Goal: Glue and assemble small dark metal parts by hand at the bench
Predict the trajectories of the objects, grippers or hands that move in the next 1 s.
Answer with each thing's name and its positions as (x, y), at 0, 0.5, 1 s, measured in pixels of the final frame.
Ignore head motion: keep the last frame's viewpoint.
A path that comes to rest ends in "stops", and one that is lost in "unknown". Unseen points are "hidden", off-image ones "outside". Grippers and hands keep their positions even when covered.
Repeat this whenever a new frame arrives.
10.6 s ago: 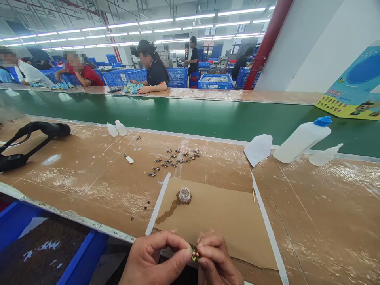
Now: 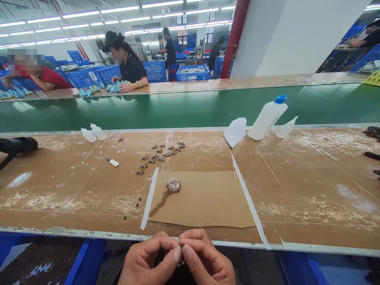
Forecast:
small dark and gold metal part: hidden (181, 262) (183, 271)

